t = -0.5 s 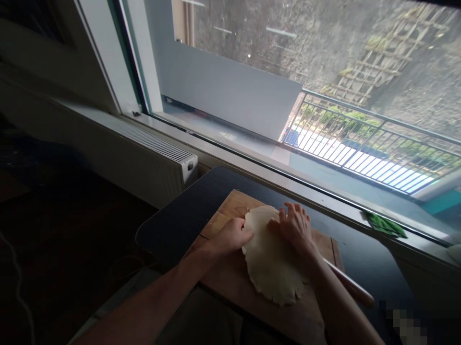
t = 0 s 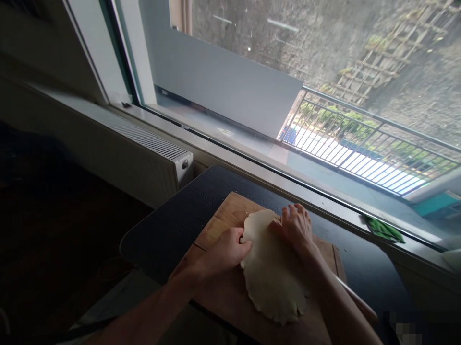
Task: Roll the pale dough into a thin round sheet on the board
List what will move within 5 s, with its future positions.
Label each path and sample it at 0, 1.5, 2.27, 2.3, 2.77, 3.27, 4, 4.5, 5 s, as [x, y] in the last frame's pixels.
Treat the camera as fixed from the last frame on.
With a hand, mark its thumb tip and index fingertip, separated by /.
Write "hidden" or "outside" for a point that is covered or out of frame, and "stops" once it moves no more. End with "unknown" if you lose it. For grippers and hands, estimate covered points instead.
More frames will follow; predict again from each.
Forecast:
pale dough sheet: [274, 265] [272, 267] [273, 260] [273, 260] [266, 271] [266, 270] [266, 269] [272, 262] [281, 260]
wooden rolling pin: [325, 271] [313, 258] [338, 285] [341, 292] [332, 291] [327, 277] [325, 277] [328, 263] [354, 295]
left hand: [253, 242]/[254, 245] [250, 251]/[246, 259] unknown
right hand: [282, 214]/[284, 210] [273, 208]/[274, 205] [296, 251]/[297, 261] [296, 253]/[296, 261] [284, 231]/[281, 223] [281, 228]/[278, 219] [281, 220]/[281, 209] [293, 207]/[294, 204] [310, 241]/[307, 250]

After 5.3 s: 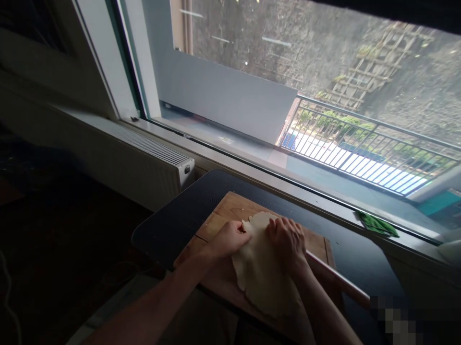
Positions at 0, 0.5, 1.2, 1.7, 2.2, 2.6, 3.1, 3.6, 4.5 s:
wooden rolling pin: [319, 265] [315, 254] [311, 245] [310, 251] [311, 250] [313, 266] [311, 252] [309, 249] [316, 251]
left hand: [250, 239]/[251, 238] [249, 238]/[250, 241] [249, 239]/[251, 242] [250, 239]/[250, 244] [261, 221]/[255, 226] [248, 234]/[246, 238] [250, 233]/[249, 238] [248, 233]/[246, 240] [256, 218]/[252, 222]
right hand: [275, 221]/[276, 228] [272, 212]/[277, 209] [271, 209]/[279, 204] [274, 207]/[276, 203] [283, 216]/[285, 226] [278, 224]/[277, 224] [274, 215]/[278, 210] [273, 212]/[278, 210] [283, 213]/[286, 223]

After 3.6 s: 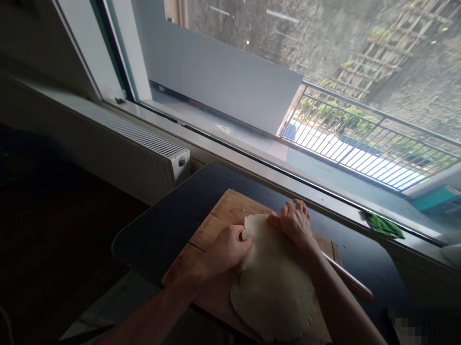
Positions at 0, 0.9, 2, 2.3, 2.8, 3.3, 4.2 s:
pale dough sheet: [273, 278] [274, 278] [275, 281] [277, 280] [279, 277] [302, 270] [275, 284]
wooden rolling pin: [321, 258] [330, 261] [325, 262] [323, 258] [324, 255] [371, 302] [328, 280]
left hand: [254, 239]/[250, 246] [263, 220]/[257, 225] [252, 235]/[249, 244] [253, 236]/[250, 245] [253, 232]/[249, 241] [290, 232]/[286, 232] [254, 249]/[257, 256]
right hand: [281, 213]/[285, 210] [292, 216]/[294, 225] [282, 215]/[285, 208] [282, 211]/[283, 208] [286, 201]/[291, 202] [328, 239]/[320, 244] [276, 223]/[278, 217]

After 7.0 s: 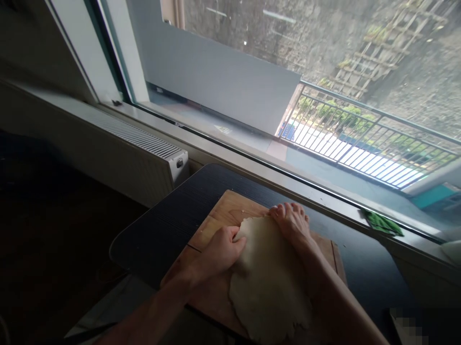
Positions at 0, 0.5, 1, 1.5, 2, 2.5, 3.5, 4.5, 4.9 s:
pale dough sheet: [270, 280] [266, 287] [274, 275] [286, 279] [276, 280] [274, 284] [292, 282] [270, 284] [271, 284]
wooden rolling pin: [317, 255] [310, 271] [317, 248] [343, 274] [329, 272] [315, 270] [347, 286] [319, 275] [318, 273]
left hand: [248, 238]/[246, 246] [249, 239]/[245, 248] [248, 239]/[244, 247] [278, 226]/[273, 230] [253, 243]/[253, 247] [253, 243]/[251, 250] [273, 235]/[270, 236] [253, 249]/[245, 254] [253, 249]/[245, 254]
right hand: [273, 211]/[276, 209] [265, 213]/[267, 203] [276, 202]/[280, 196] [307, 231]/[309, 236] unknown

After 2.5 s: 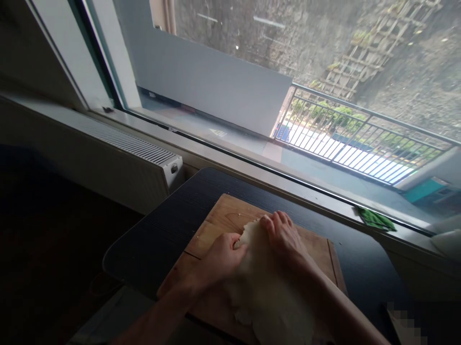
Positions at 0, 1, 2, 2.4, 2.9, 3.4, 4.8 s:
pale dough sheet: [271, 285] [288, 281] [267, 285] [268, 285] [276, 284] stops
wooden rolling pin: [311, 268] [341, 282] [315, 273] [314, 270] [321, 247] [330, 284] [316, 283]
left hand: [249, 244]/[247, 252] [269, 235]/[266, 237] [249, 251]/[242, 256] [250, 251]/[242, 256] [255, 240]/[248, 246] [259, 246]/[255, 245] [252, 253]/[246, 259]
right hand: [270, 219]/[271, 214] [303, 238]/[303, 248] [275, 222]/[276, 216] [272, 220]/[275, 212] [284, 206]/[287, 212] [283, 246]/[287, 250] [271, 218]/[273, 211]

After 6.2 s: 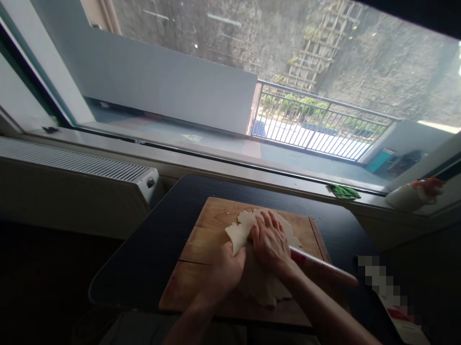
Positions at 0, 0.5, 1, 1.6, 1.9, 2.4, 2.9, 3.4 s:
pale dough sheet: [259, 263] [265, 253] [269, 255] [261, 263] [259, 262] [259, 258] [264, 255] [258, 258]
wooden rolling pin: [303, 259] [303, 238] [305, 237] [305, 252] [302, 254] [301, 247] [304, 239] [310, 252]
left hand: [246, 245]/[246, 244] [247, 245]/[248, 244] [245, 234]/[246, 235] [244, 241]/[241, 242] [242, 238]/[241, 239] [243, 241]/[241, 237] [246, 238]/[243, 240] [248, 233]/[241, 229]
right hand: [257, 218]/[257, 209] [265, 204]/[267, 196] [270, 196]/[271, 202] [263, 221]/[265, 223] [258, 222]/[257, 214] [256, 221]/[258, 210] [265, 207]/[267, 203] [276, 234]/[276, 238]

